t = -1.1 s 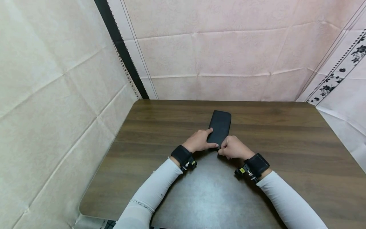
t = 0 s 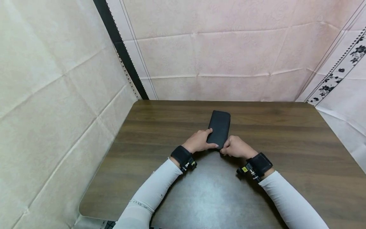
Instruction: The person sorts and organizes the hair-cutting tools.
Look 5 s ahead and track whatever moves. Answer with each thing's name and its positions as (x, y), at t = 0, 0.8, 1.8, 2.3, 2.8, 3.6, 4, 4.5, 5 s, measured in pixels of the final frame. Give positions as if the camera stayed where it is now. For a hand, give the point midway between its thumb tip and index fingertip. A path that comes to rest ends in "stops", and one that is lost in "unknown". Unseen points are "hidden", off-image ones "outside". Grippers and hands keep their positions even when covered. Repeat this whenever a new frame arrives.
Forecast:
right hand: (223, 155) (224, 154) (226, 152) (226, 151) (226, 151) (226, 150) (224, 151) (215, 154) (216, 154)

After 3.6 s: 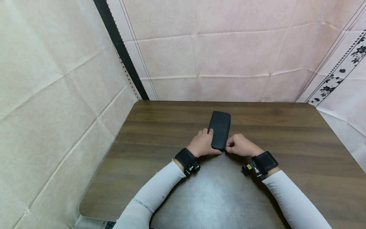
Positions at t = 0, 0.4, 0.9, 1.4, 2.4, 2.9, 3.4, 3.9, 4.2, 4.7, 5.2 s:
right hand: (227, 150) (224, 151) (215, 155) (217, 155) (219, 154) (220, 153) stops

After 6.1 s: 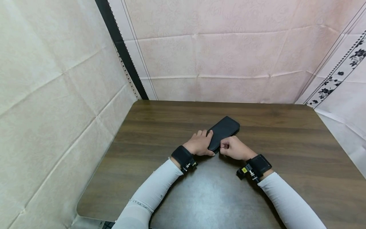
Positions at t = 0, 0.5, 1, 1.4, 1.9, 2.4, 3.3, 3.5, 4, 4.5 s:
right hand: (221, 151) (221, 151) (221, 151) (222, 151) (223, 150) (223, 149) (217, 154) (214, 156) stops

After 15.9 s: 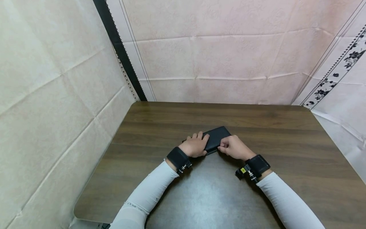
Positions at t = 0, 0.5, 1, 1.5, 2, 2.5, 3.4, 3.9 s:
right hand: (219, 150) (220, 150) (221, 150) (222, 150) (222, 149) (224, 148) stops

